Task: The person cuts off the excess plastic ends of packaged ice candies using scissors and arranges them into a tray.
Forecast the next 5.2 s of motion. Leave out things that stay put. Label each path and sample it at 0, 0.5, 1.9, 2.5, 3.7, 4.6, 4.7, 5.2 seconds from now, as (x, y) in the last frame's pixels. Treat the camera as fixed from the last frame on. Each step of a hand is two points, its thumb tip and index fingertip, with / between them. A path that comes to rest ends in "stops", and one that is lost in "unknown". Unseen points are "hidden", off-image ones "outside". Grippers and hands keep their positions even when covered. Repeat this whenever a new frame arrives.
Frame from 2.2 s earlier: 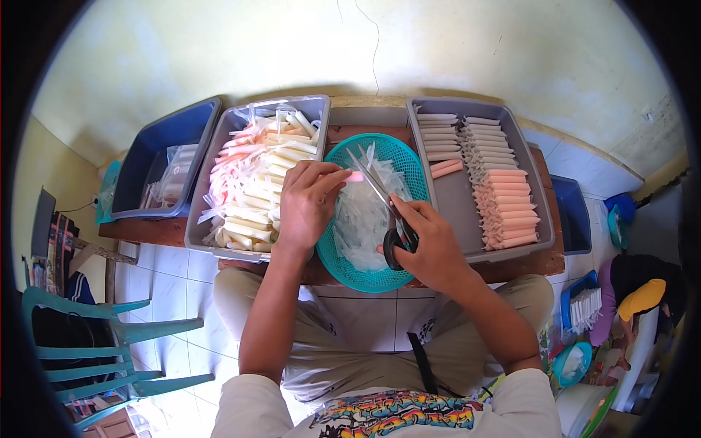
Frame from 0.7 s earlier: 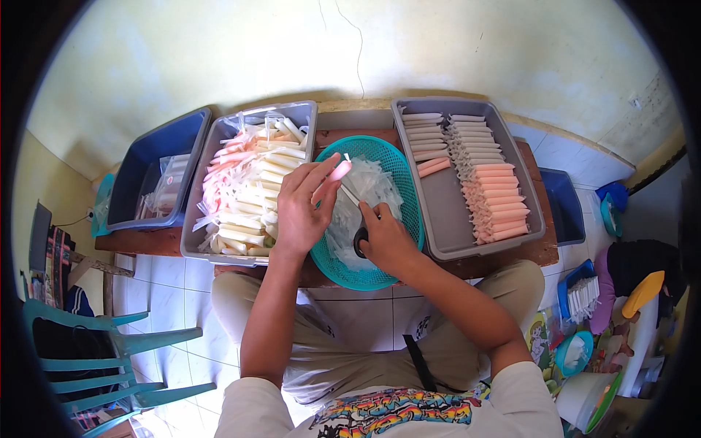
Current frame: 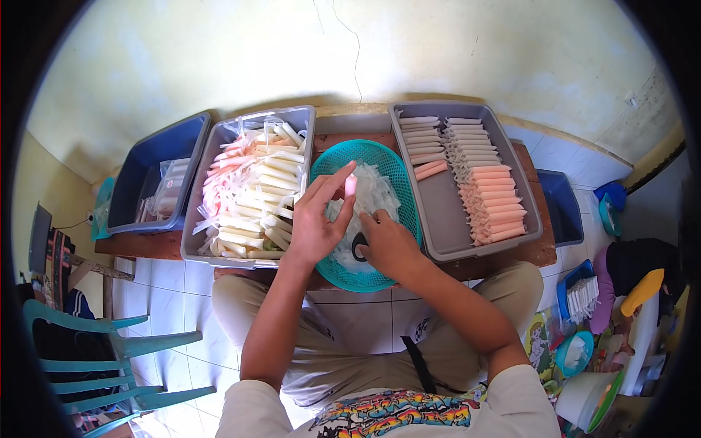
black-handled scissors: (359, 233) (373, 219) stops
pink ice candy: (349, 189) (397, 192) (504, 225) (500, 224) hidden hidden hidden hidden
pink ice candy: (429, 166) (429, 166) (429, 166) (429, 166) (440, 164) (440, 165) (443, 164) (444, 144)
left hand: (350, 199)/(354, 164) (392, 189)/(377, 167) (488, 227)/(487, 219) (488, 227)/(481, 221) (429, 168)/(426, 168) (440, 175)/(430, 170) (445, 172)/(437, 166) (453, 144)/(445, 137)
right hand: (362, 251)/(365, 214) (415, 214)/(420, 198) (518, 220)/(518, 218) (514, 223)/(515, 219) (453, 160)/(449, 159) (449, 170)/(448, 169) (447, 169)/(448, 167) (450, 151)/(452, 146)

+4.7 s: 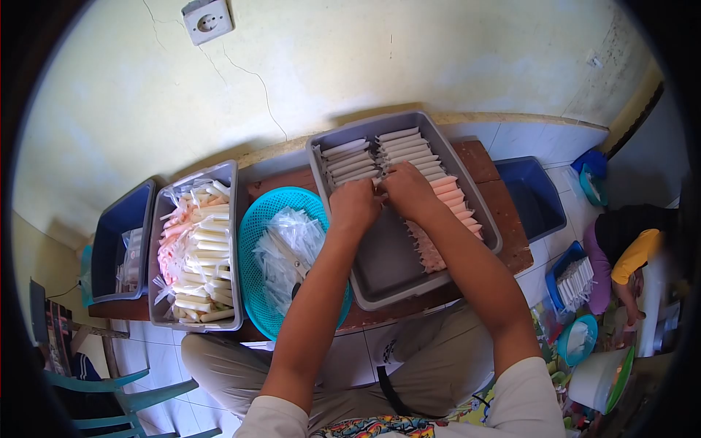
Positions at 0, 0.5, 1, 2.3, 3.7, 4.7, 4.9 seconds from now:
black-handled scissors: (291, 266) (291, 266) (291, 266) (291, 266) (288, 270) (273, 274) (274, 275)
pink ice candy: (378, 189) (368, 172) (334, 183) (265, 248) (237, 236) (246, 244) (246, 247)
left hand: (378, 200)/(370, 195) (376, 170)/(366, 164) (339, 189)/(334, 172) (269, 261)/(262, 242) (243, 245)/(231, 228) (251, 255)/(241, 237) (250, 257)/(241, 239)
right hand: (381, 196)/(384, 192) (374, 179)/(378, 172) (345, 196)/(342, 182) (275, 222)/(277, 222) (308, 294)/(302, 251) (289, 311)/(278, 247) (287, 311)/(276, 246)

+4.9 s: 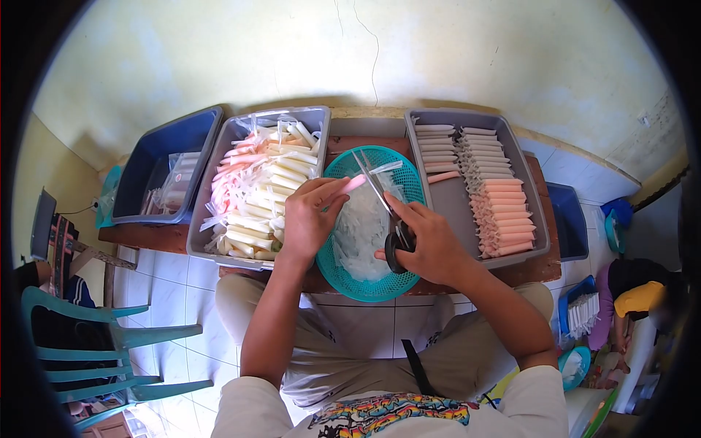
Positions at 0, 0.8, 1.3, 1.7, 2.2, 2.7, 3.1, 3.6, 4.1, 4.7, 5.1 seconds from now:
black-handled scissors: (391, 216) (385, 229) (379, 223) (361, 231) (363, 235) (379, 235) stops
pink ice candy: (349, 186) (343, 189) (340, 182) (344, 181) (350, 184) (367, 194) (443, 190) (507, 207) (518, 238) stops
left hand: (346, 198)/(345, 177) (337, 201)/(345, 182) (335, 192)/(335, 174) (340, 193)/(340, 163) (350, 195)/(352, 162) (367, 204)/(365, 163) (441, 196)/(444, 161) (505, 209)/(498, 191) (500, 242)/(502, 234) (499, 245)/(500, 239) (501, 244)/(497, 236)
right hand: (378, 258)/(385, 192) (370, 255)/(380, 210) (369, 259)/(379, 205) (368, 260)/(366, 218) (371, 259)/(366, 221) (381, 267)/(380, 226) (454, 220)/(457, 191) (519, 218)/(520, 210) (533, 238)/(533, 233) (528, 243)/(531, 239) (529, 241)/(531, 239)

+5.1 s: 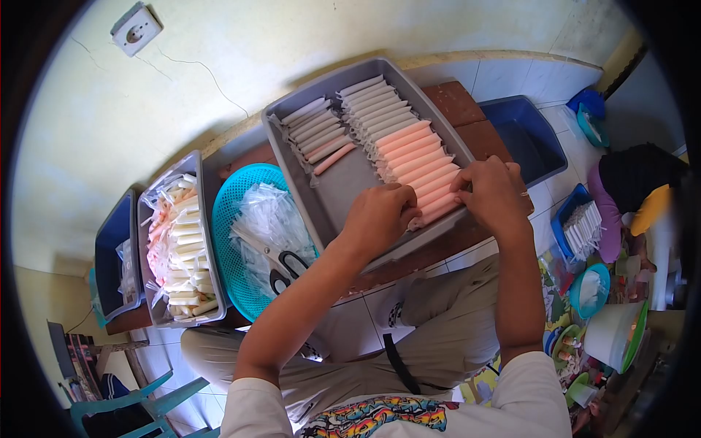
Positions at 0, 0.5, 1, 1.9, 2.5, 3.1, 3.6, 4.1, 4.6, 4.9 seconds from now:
pink ice candy: (334, 159) (334, 159) (334, 159) (347, 152) (343, 144) (313, 125) (264, 180) (252, 237) (244, 242) (242, 237)
left hand: (417, 213)/(408, 206) (397, 200)/(394, 194) (334, 148)/(332, 143) (342, 157)/(335, 162) (341, 148)/(334, 140) (314, 124)/(308, 113) (270, 184)/(258, 168) (262, 243)/(247, 230) (247, 247)/(241, 234) (243, 246)/(237, 229)
right hand: (458, 195)/(459, 191) (449, 191)/(444, 182) (374, 151)/(367, 130) (354, 145)/(349, 142) (353, 152)/(349, 142) (330, 139)/(327, 134) (289, 178)/(284, 152) (256, 216)/(256, 214) (249, 217)/(256, 216) (251, 210)/(256, 210)

